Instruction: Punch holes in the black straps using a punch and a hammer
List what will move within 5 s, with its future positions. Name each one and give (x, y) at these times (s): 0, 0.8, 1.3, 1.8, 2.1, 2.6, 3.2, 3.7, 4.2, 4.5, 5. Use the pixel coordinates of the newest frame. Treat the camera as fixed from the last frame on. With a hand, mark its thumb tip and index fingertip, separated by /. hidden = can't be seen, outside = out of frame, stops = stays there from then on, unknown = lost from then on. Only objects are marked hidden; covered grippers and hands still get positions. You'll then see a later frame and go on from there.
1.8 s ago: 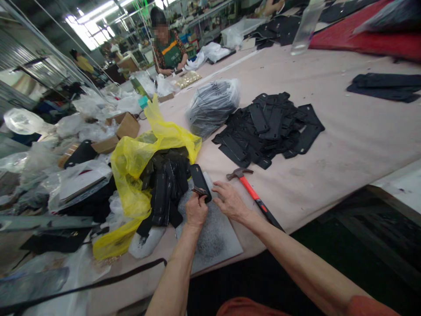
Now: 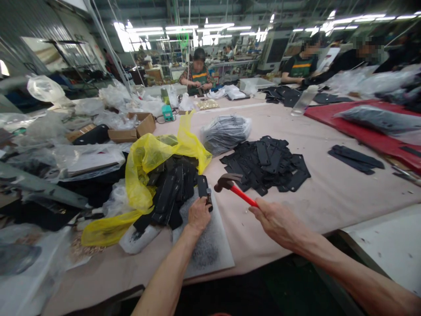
red and black claw hammer: (258, 208) (257, 223) stops
metal hole punch: (209, 196) (199, 199) (192, 201) (190, 204) (189, 203) (191, 203) (198, 207) (199, 206) (190, 206) (186, 205) (193, 198)
black strap: (205, 193) (204, 194) (204, 194) (203, 195) (209, 195) (259, 156) (247, 161) stops
black strap: hidden hidden hidden hidden hidden hidden (160, 197) (157, 193) (209, 216) (208, 224) (209, 221)
left hand: (207, 207)/(209, 205) (204, 204)/(207, 202) (201, 205)/(204, 205) (197, 206)/(199, 203) (195, 205)/(198, 203) (195, 208)/(198, 204) (199, 212)/(201, 209) (198, 211)/(201, 207) (195, 207)/(198, 204) (195, 206)/(198, 204) (202, 202)/(205, 200)
right hand: (247, 213)/(254, 217) (212, 213)/(209, 206) (214, 212)/(212, 205) (205, 200)/(210, 193) (217, 201)/(215, 201) (245, 170)/(246, 168) (170, 204)/(158, 199) (166, 199)/(166, 198) (218, 216)/(207, 213) (219, 225)/(207, 222) (217, 223)/(208, 220)

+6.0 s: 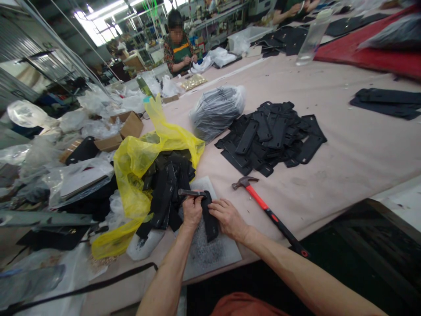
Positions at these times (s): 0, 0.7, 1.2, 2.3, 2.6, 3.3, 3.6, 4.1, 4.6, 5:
red and black claw hammer: (262, 205) (262, 206) (263, 213) (251, 184) (249, 196) (253, 200) stops
metal hole punch: (191, 193) (199, 190) (201, 188) (200, 188) (199, 189) (186, 192) (184, 202) (184, 204) (188, 198) (191, 198)
black strap: (209, 216) (210, 217) (210, 217) (210, 217) (210, 217) (210, 217) (209, 217) (202, 189) stops
left hand: (200, 195)/(203, 193) (201, 196)/(203, 191) (202, 196)/(204, 191) (202, 196)/(204, 191) (201, 196)/(203, 192) (196, 196)/(198, 194) (193, 203)/(196, 201) (194, 206)/(197, 203) (197, 202)/(200, 198) (201, 200)/(203, 197)
right hand: (217, 217)/(206, 214) (251, 204)/(248, 193) (255, 216)/(256, 220) (245, 193)/(249, 200) (242, 204)/(242, 192) (211, 247)/(206, 216) (213, 246)/(206, 216) (206, 207)/(202, 189) (211, 206)/(208, 197) (212, 206)/(209, 196)

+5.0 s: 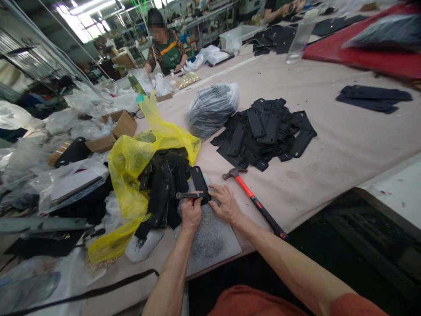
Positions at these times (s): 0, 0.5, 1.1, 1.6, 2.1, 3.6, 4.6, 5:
red and black claw hammer: (251, 195) (251, 195) (249, 195) (256, 195) (242, 182) (255, 203) stops
metal hole punch: (189, 195) (193, 194) (200, 191) (200, 188) (201, 189) (185, 185) (182, 201) (181, 200)
black strap: (199, 184) (200, 184) (201, 184) (201, 184) (201, 184) (201, 183) (204, 182) (228, 178)
left hand: (199, 197)/(201, 194) (201, 196)/(203, 193) (202, 196)/(204, 191) (202, 198)/(203, 193) (203, 197)/(204, 194) (194, 193)/(196, 194) (189, 203)/(191, 200) (189, 202)/(190, 199)
right hand: (211, 202)/(207, 193) (212, 201)/(207, 192) (246, 198)/(244, 188) (252, 192)/(256, 203) (231, 194)/(246, 202) (210, 202)/(208, 196) (201, 178)/(201, 177) (220, 161)/(217, 168)

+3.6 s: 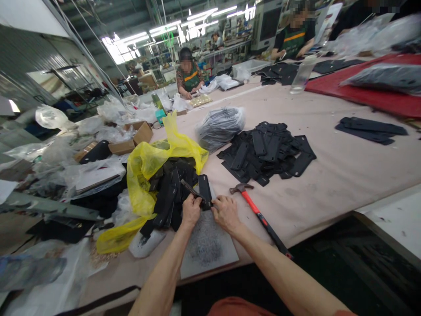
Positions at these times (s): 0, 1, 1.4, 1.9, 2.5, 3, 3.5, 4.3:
metal hole punch: (191, 190) (187, 204) stops
black strap: (205, 191) (208, 190) (231, 188) (231, 196) (232, 203) (232, 208) (230, 211) (219, 208)
left hand: (199, 198)/(201, 200) (194, 207)/(195, 204) stops
right hand: (213, 208)/(211, 203) (206, 186)/(206, 185) (225, 171)/(222, 176) (231, 173)/(227, 173) (235, 177)/(227, 176) (233, 182)/(225, 182) (230, 183)/(220, 184) (218, 192)/(215, 195)

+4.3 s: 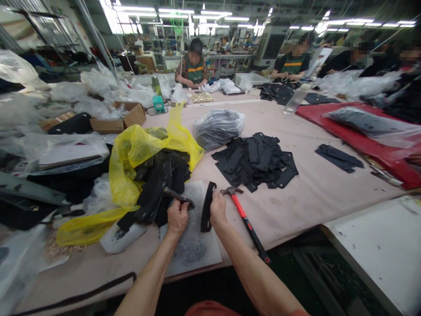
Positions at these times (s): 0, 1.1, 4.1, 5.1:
metal hole punch: (178, 197) (178, 196) (183, 201) (180, 228)
black strap: hidden hidden (139, 177) (172, 185)
left hand: (186, 202)/(187, 200) (187, 201)/(187, 199) (186, 207)/(187, 201) (185, 232)/(190, 228)
right hand: (212, 191)/(207, 193) (205, 211)/(206, 200) (151, 188)/(144, 188) (180, 181)/(174, 186)

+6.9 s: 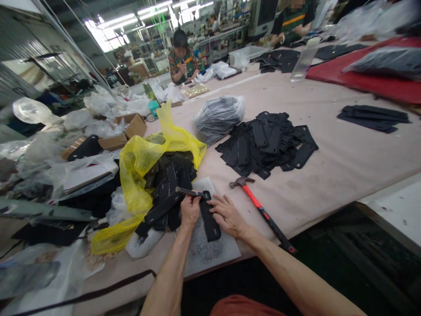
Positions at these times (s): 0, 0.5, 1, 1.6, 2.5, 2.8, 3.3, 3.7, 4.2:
red and black claw hammer: (257, 204) (257, 204) (257, 204) (257, 204) (256, 211) stops
metal hole punch: (189, 192) (192, 191) (196, 189) (201, 187) (194, 189) (196, 189) (192, 190) (192, 188) (199, 189)
right hand: (216, 217)/(209, 215) (217, 218)/(211, 214) (216, 217)/(211, 213) (228, 207)/(223, 201) (254, 213)/(257, 214) stops

